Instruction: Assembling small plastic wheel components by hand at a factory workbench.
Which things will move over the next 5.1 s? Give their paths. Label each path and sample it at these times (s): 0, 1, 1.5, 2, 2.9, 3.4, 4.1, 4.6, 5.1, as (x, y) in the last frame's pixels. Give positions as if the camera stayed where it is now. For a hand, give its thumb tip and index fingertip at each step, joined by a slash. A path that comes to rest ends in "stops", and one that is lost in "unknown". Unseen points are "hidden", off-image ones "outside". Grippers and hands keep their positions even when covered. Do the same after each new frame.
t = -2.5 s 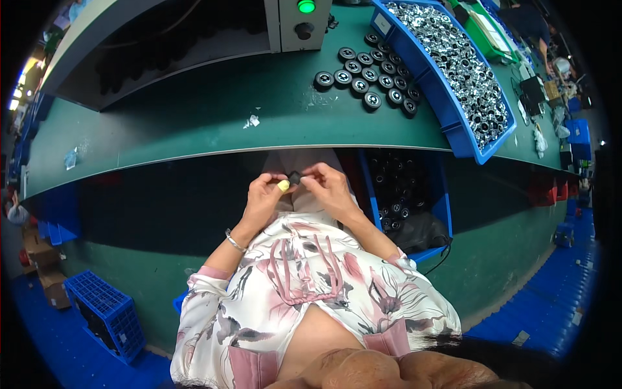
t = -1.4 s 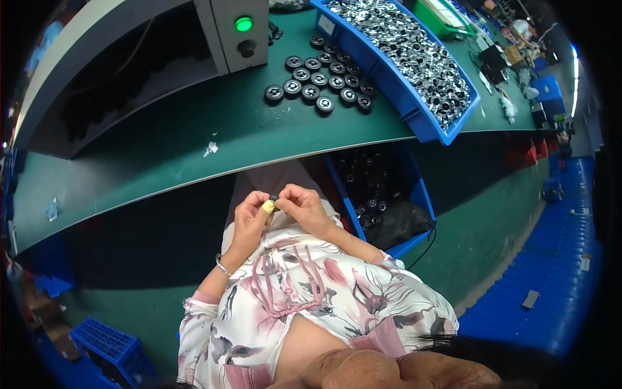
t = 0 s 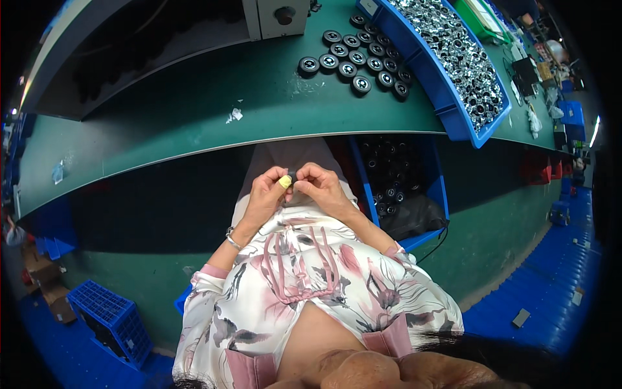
black rubber tire: (293, 177) (296, 172) (293, 175) (295, 176) (301, 167) (298, 169) (297, 176) (299, 179) (295, 172)
left hand: (287, 178)/(291, 178) (292, 180)/(292, 175) (290, 180)/(289, 179) (292, 178)/(294, 177) (294, 173)/(292, 167) (293, 177)/(294, 170) (293, 179)/(292, 164) (293, 180)/(294, 167) (291, 179)/(294, 174)
right hand: (298, 186)/(300, 185) (302, 173)/(300, 174) (299, 178)/(301, 181) (300, 181)/(301, 182) (306, 172)/(304, 171) (301, 176)/(301, 174) (303, 178)/(299, 176) (306, 179)/(303, 178) (305, 174)/(303, 174)

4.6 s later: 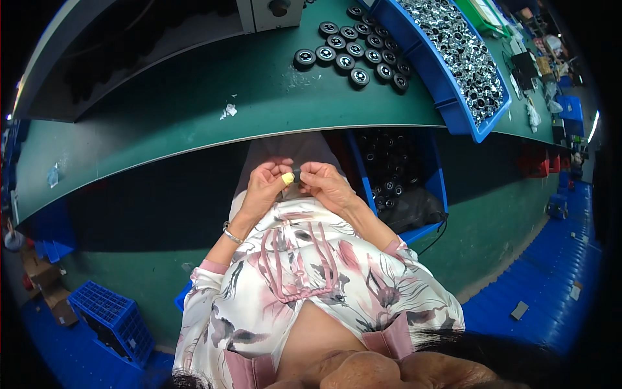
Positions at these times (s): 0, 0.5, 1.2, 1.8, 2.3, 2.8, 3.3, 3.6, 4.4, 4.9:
black rubber tire: (296, 174) (292, 167) (287, 169) (290, 170) (292, 179) (292, 173) (288, 171) (290, 174) (300, 168) (322, 147)
chrome wheel hub: hidden hidden hidden hidden hidden hidden hidden hidden (450, 33) (372, 138)
left hand: (290, 175)/(290, 162) (288, 174)/(291, 168) (283, 172)/(286, 168) (285, 171)/(291, 169) (295, 186)/(295, 181) (288, 180)/(289, 172) (284, 174)/(287, 170) (289, 173)/(293, 173) (297, 167)/(298, 168) (316, 150)/(322, 147)
right hand: (304, 174)/(300, 173) (302, 169)/(300, 169) (294, 175)/(290, 172) (293, 176)/(294, 175) (298, 174)/(296, 164) (297, 178)/(298, 176) (295, 180)/(295, 176) (297, 184)/(302, 180) (444, 40)/(445, 28) (372, 149)/(371, 126)

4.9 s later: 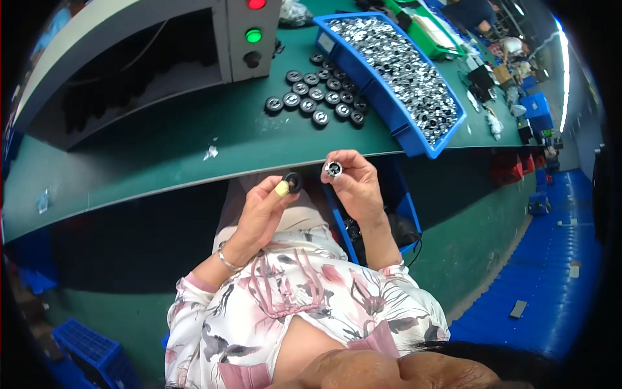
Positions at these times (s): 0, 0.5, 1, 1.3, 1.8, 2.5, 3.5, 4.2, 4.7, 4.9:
black rubber tire: (292, 183) (288, 191) (284, 196) (282, 196) (275, 195) (269, 196) (275, 196) stops
chrome wheel hub: (333, 169) (291, 190) (287, 195) (285, 198) hidden hidden (276, 197) stops
left hand: (287, 185)/(292, 183) (279, 192)/(287, 190) (277, 192)/(282, 189) (280, 199)/(281, 191) (273, 199)/(274, 193) (270, 198)/(268, 191) (270, 199)/(271, 192) (270, 198)/(275, 194) stops
right hand: (334, 179)/(332, 159) (294, 198)/(293, 182) (290, 201)/(287, 189) (287, 204)/(287, 186) (277, 204)/(279, 192) (274, 203)/(275, 192) (284, 194)/(279, 188) (277, 206)/(277, 187) (276, 210)/(281, 190) (276, 209)/(282, 188)

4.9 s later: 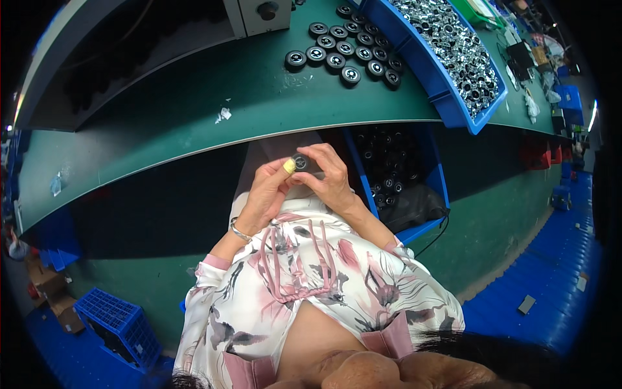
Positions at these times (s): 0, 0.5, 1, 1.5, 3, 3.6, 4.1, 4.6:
black rubber tire: (299, 162) (302, 162) (304, 164) (302, 163) (302, 168) (299, 158) (275, 111) (279, 97)
chrome wheel hub: (300, 163) (302, 164) (305, 164) (302, 163) (301, 168) (299, 158) (275, 111) (280, 101)
left hand: (291, 163)/(300, 160) (291, 161)/(299, 155) (293, 164)/(298, 156) (296, 163)/(300, 153) (292, 163)/(307, 160) (290, 158)/(298, 153) (260, 107)/(273, 103) (268, 96)/(275, 90)
right hand: (297, 174)/(304, 152) (303, 176)/(301, 150) (305, 175)/(303, 150) (302, 176)/(303, 152) (299, 180)/(306, 154) (302, 167)/(305, 144) (279, 126)/(279, 94) (287, 96)/(284, 89)

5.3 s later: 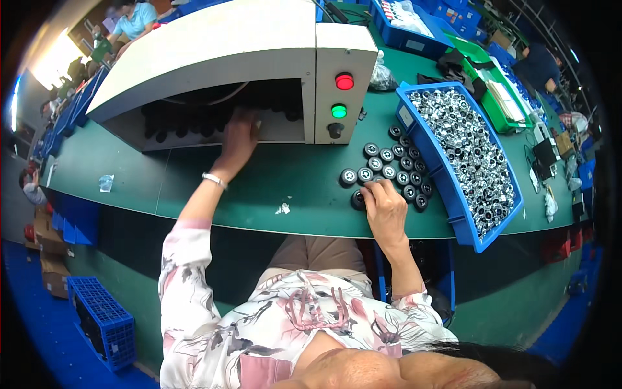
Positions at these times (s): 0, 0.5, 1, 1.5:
black rubber tire: hidden (248, 113) (310, 238) (311, 263)
left hand: (254, 125)/(256, 112) (258, 113)/(255, 108) (305, 241)/(307, 240) (308, 264)/(307, 265)
right hand: (364, 193)/(368, 189) (352, 208)/(354, 203) (313, 248)/(316, 243) (315, 272)/(318, 266)

